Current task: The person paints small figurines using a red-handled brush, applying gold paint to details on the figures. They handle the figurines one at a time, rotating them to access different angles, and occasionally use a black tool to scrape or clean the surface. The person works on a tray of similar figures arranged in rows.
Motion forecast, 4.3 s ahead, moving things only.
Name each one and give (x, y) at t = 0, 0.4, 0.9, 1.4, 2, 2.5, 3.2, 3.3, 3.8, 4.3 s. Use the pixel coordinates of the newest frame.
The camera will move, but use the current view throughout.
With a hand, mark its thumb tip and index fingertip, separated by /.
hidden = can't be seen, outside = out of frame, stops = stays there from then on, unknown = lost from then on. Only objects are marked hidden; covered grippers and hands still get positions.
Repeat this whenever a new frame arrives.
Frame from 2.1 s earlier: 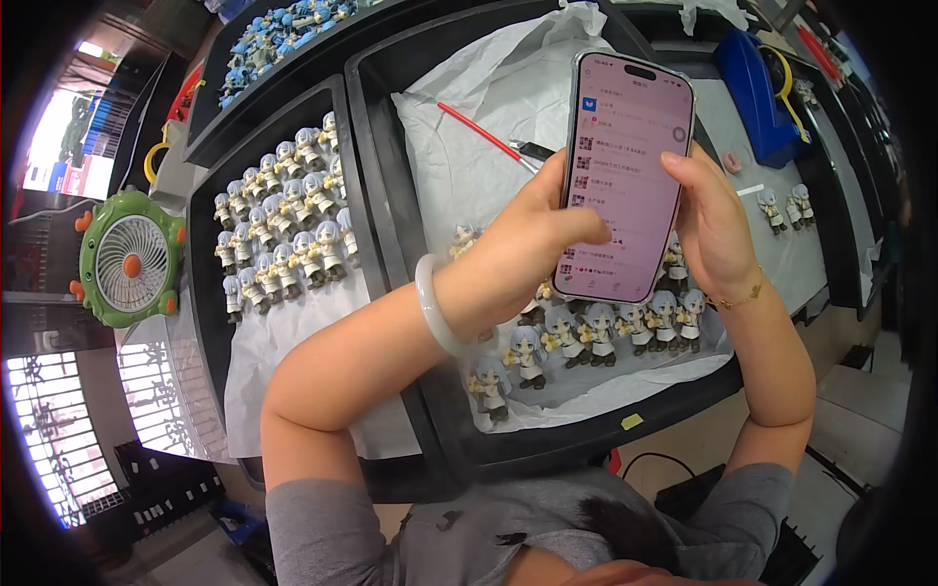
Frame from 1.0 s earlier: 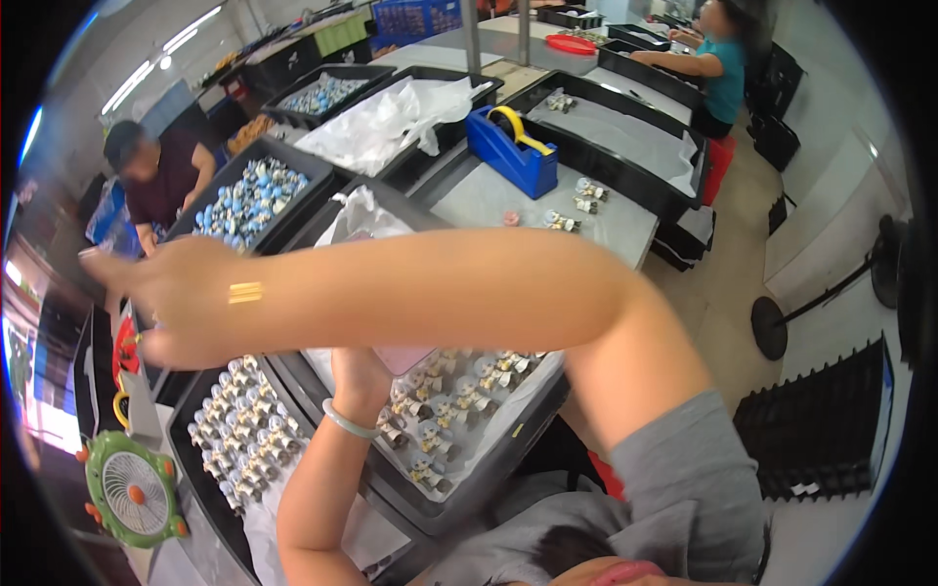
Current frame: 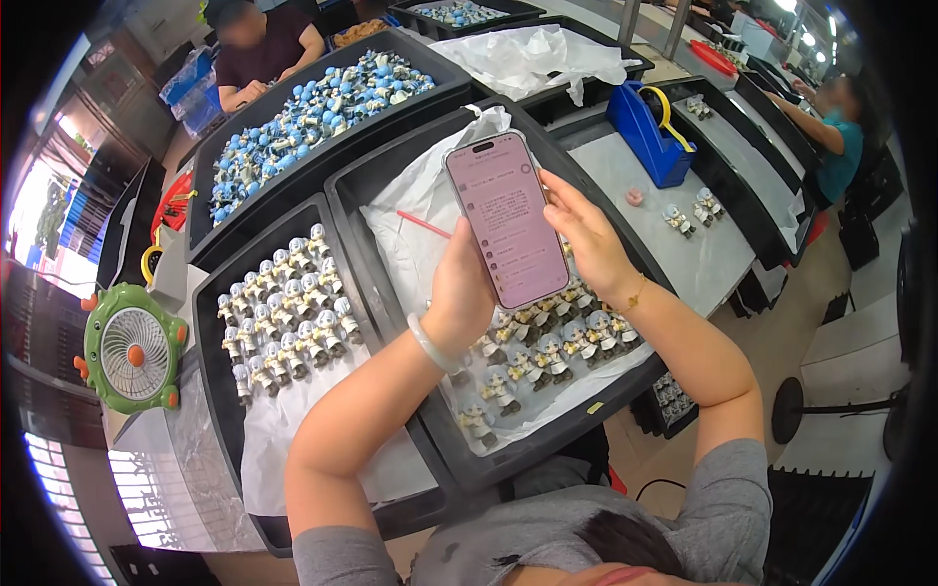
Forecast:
smartphone: (507, 220) (527, 205) (714, 220) (661, 268) (678, 279) stops
left hand: (465, 212)/(507, 201) (496, 226)/(531, 212) (510, 235)/(547, 247) (514, 254)/(522, 249) (432, 533)/(411, 470) (413, 539)/(422, 486) (417, 529)/(417, 474) (410, 527)/(405, 473) (396, 544)/(382, 480) (304, 415)/(283, 381)
right hand: (547, 209)/(532, 173) (508, 263)/(548, 166) (688, 247)/(733, 201) (661, 303)/(676, 254) (613, 483)/(622, 457) (583, 446)/(589, 419) (584, 396)/(584, 367) (564, 392)/(561, 364) (530, 418)/(518, 396) (521, 405)/(512, 386)

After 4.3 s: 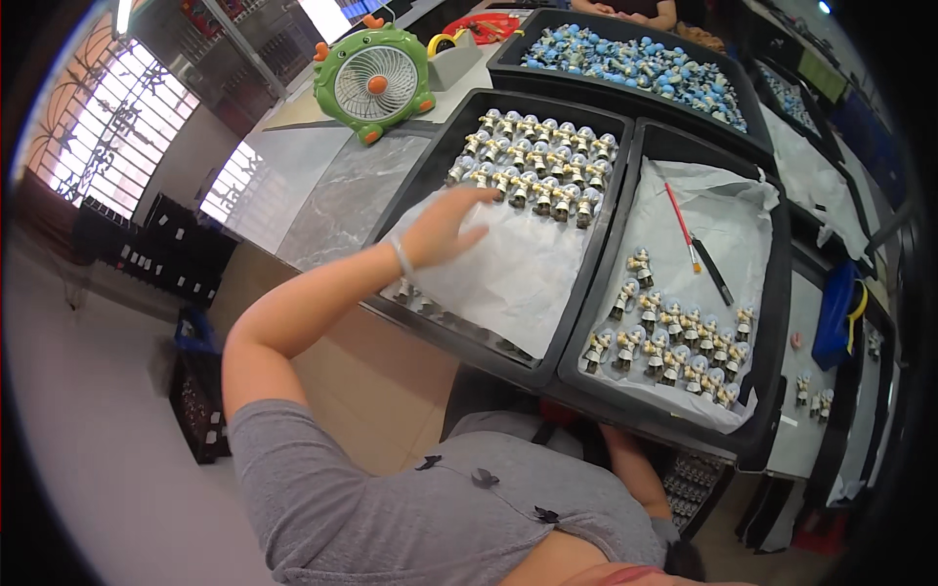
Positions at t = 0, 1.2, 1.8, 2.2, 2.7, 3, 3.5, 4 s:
red-handled brush: (682, 226) (682, 226) (682, 226) (682, 226) (682, 226) (682, 226) (682, 226) (662, 213)
black craft knife: (711, 270) (711, 270) (711, 270) (694, 255) (696, 260) (698, 256) (705, 264) (712, 272)
white-robed figurine: (640, 267) (640, 267) (640, 267) (640, 267) (640, 267) (622, 265) (641, 247) (589, 259)
left hand: (483, 233)/(493, 199) (464, 198)/(488, 164) (533, 273)/(549, 251) (532, 311)/(531, 297) (591, 272)/(598, 260) (631, 264)/(628, 245) (650, 233)/(654, 223) (573, 271)/(608, 233)
right hand: (586, 395)/(596, 376) (600, 443)/(605, 438) (689, 346)/(686, 346) (708, 269)/(714, 265) (705, 277)/(708, 272) (702, 272)/(713, 265) (727, 234)/(740, 215) (665, 238)/(674, 237)

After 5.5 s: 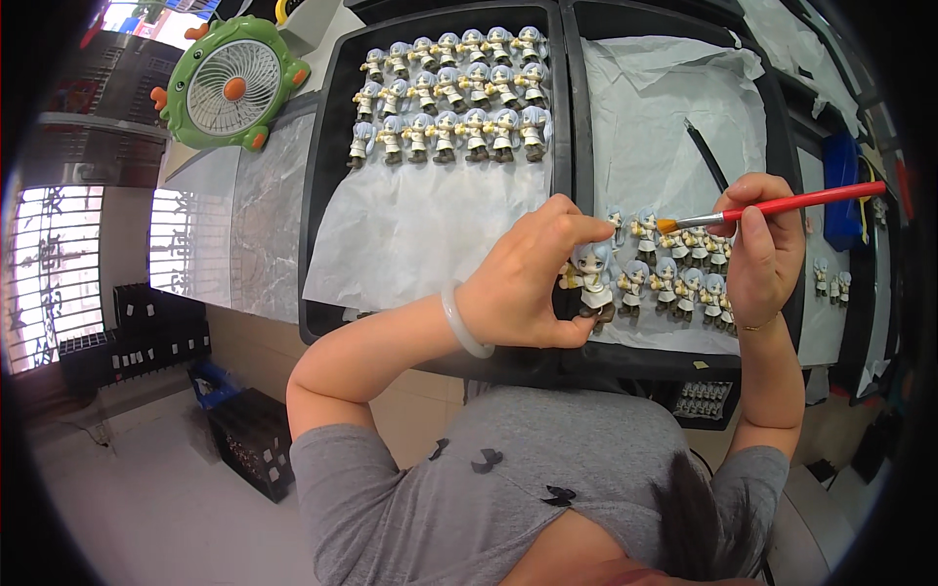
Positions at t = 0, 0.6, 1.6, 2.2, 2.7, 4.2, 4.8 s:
red-handled brush: (772, 207) (751, 241) (741, 260) (763, 220) (773, 194) (760, 192) (757, 192)
white-robed figurine: (594, 280) (594, 276) (584, 278) (515, 180) (515, 204) stops
left hand: (586, 305)/(608, 230) (585, 309)/(608, 225) (585, 325)/(570, 246) (513, 206)/(523, 147) (518, 186)/(531, 134) (532, 155)/(544, 97) (513, 162)/(531, 108)
right hand: (752, 212)/(735, 186) (724, 245)/(711, 225) (709, 270)/(697, 252) (735, 218)/(717, 207) (743, 192)/(727, 185) (715, 200)/(706, 196) (710, 203)/(704, 197)

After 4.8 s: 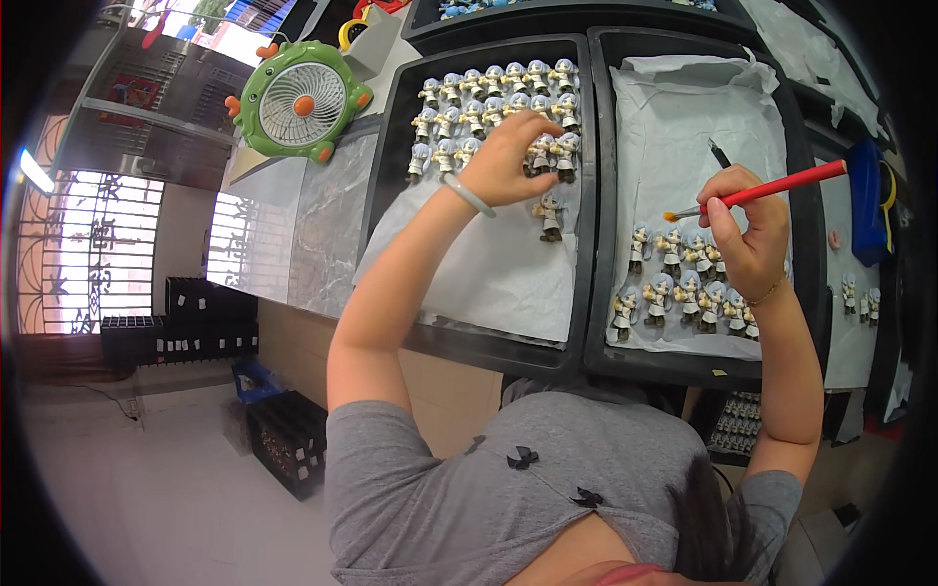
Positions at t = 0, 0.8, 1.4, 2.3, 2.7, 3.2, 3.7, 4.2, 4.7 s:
red-handled brush: (756, 192) (754, 193) (747, 196) (764, 158) (775, 176) (760, 184) (759, 185) (759, 184) (757, 193)
white-robed figurine: (550, 217) (427, 188) (412, 196) stops
white-robed figurine: (639, 248) (639, 248) (639, 248) (627, 255) (620, 260) (611, 264) (619, 269) (614, 262) (606, 274)
left hand: (549, 182)/(563, 134) (429, 215)/(436, 167) (402, 225)/(413, 184) (640, 257)/(647, 230) (608, 313)/(641, 218) (595, 327)/(629, 210) (603, 317)/(631, 225) (602, 304)/(628, 225) (598, 296)/(615, 224)
right hand: (712, 206)/(707, 201) (717, 201)/(710, 202) (714, 204)/(706, 205) (730, 166)/(717, 164) (755, 176)/(733, 173) (733, 187)/(718, 186) (732, 189)/(718, 188) (733, 188)/(719, 187) (725, 200)/(711, 200)

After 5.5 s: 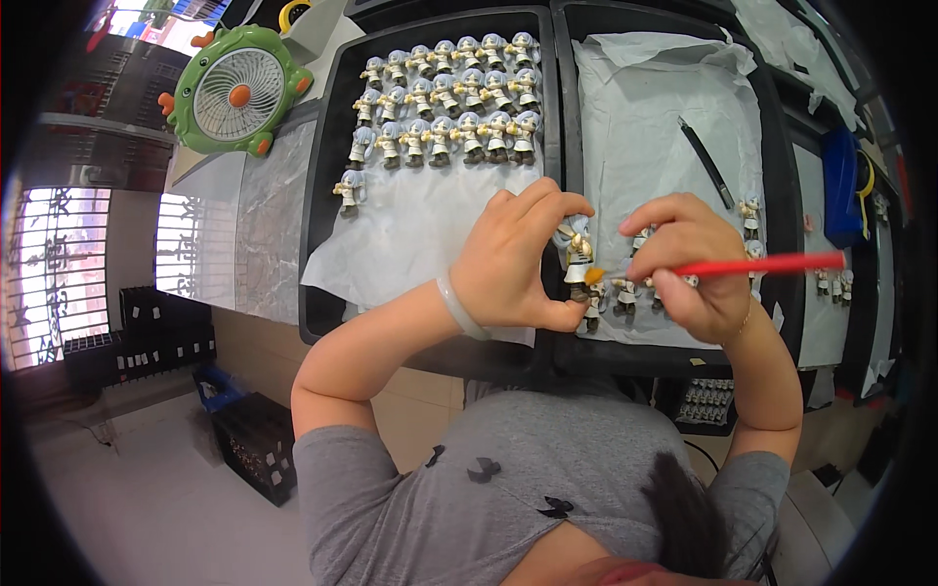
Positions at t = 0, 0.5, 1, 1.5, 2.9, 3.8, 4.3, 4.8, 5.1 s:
red-handled brush: (715, 268) (751, 219) (741, 205) (739, 206) (770, 182) (762, 183) (759, 183) stops
white-robed figurine: (577, 255) (365, 136) (385, 186) (379, 186) stops
white-robed figurine: (640, 233) (640, 233) (640, 233) (640, 233) (582, 227) (586, 255) (592, 265) (582, 287) (582, 280)
left hand: (569, 292)/(589, 215) (385, 173)/(365, 109) (376, 214)/(385, 165) (374, 211)/(378, 161) (559, 261)/(599, 174) (566, 312)/(604, 197) (576, 322)/(608, 205) (579, 322)/(599, 237) (577, 318)/(591, 231)
right hand: (677, 266)/(668, 267) (730, 218)/(707, 211) (714, 200)/(695, 199) (709, 205)/(690, 203) (746, 172)/(720, 153) (752, 177)/(716, 155) (748, 180)/(713, 158) (747, 182)/(711, 159) (742, 182)/(706, 163)

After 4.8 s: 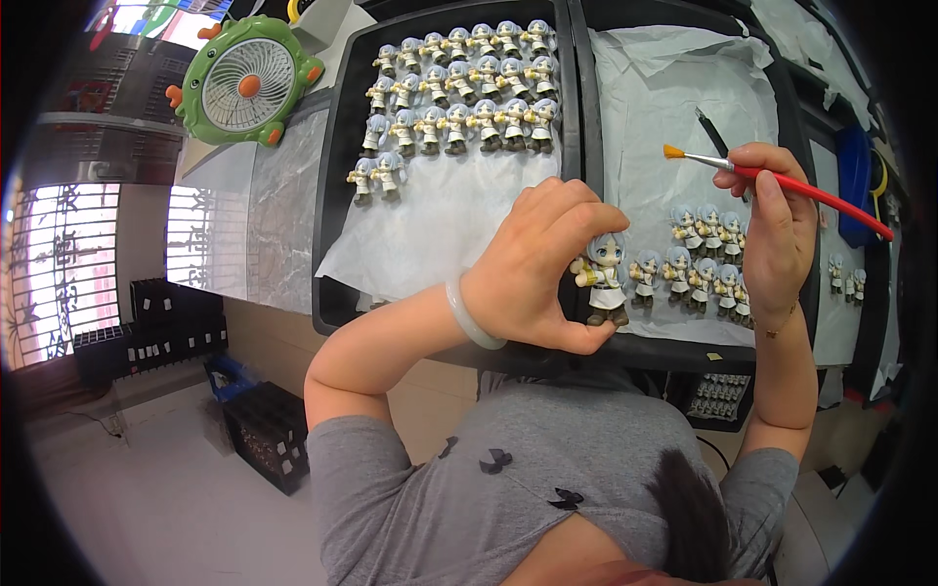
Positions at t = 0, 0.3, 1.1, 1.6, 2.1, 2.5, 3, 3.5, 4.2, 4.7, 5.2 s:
red-handled brush: (780, 182) (776, 181) (699, 309) (760, 203) (773, 201) (793, 133) (779, 155) (758, 177) (761, 171) hidden hidden
white-robed figurine: (604, 278) (604, 271) (590, 271) (415, 166) (410, 178) stops
white-robed figurine: (684, 226) (684, 226) (684, 226) (684, 226) (684, 226) (674, 226) (653, 228) (586, 252) (606, 261) (605, 268) (605, 274)
left hand: (600, 314)/(621, 228) (597, 310)/(613, 221) (602, 309)/(569, 245) (421, 194)/(421, 137) (401, 203)/(413, 145) (684, 216)/(672, 195) (645, 216)/(656, 175) (578, 314)/(625, 180) (598, 315)/(607, 208) (593, 312)/(615, 218) (592, 305)/(622, 223)
right hand: (769, 176)/(733, 152) (764, 176)/(729, 155) (663, 287)/(654, 286) (737, 199)/(719, 201) (740, 199)/(723, 201) (766, 127)/(740, 114) (755, 141)/(728, 129) (741, 168)/(709, 156) (750, 166)/(718, 155) unknown

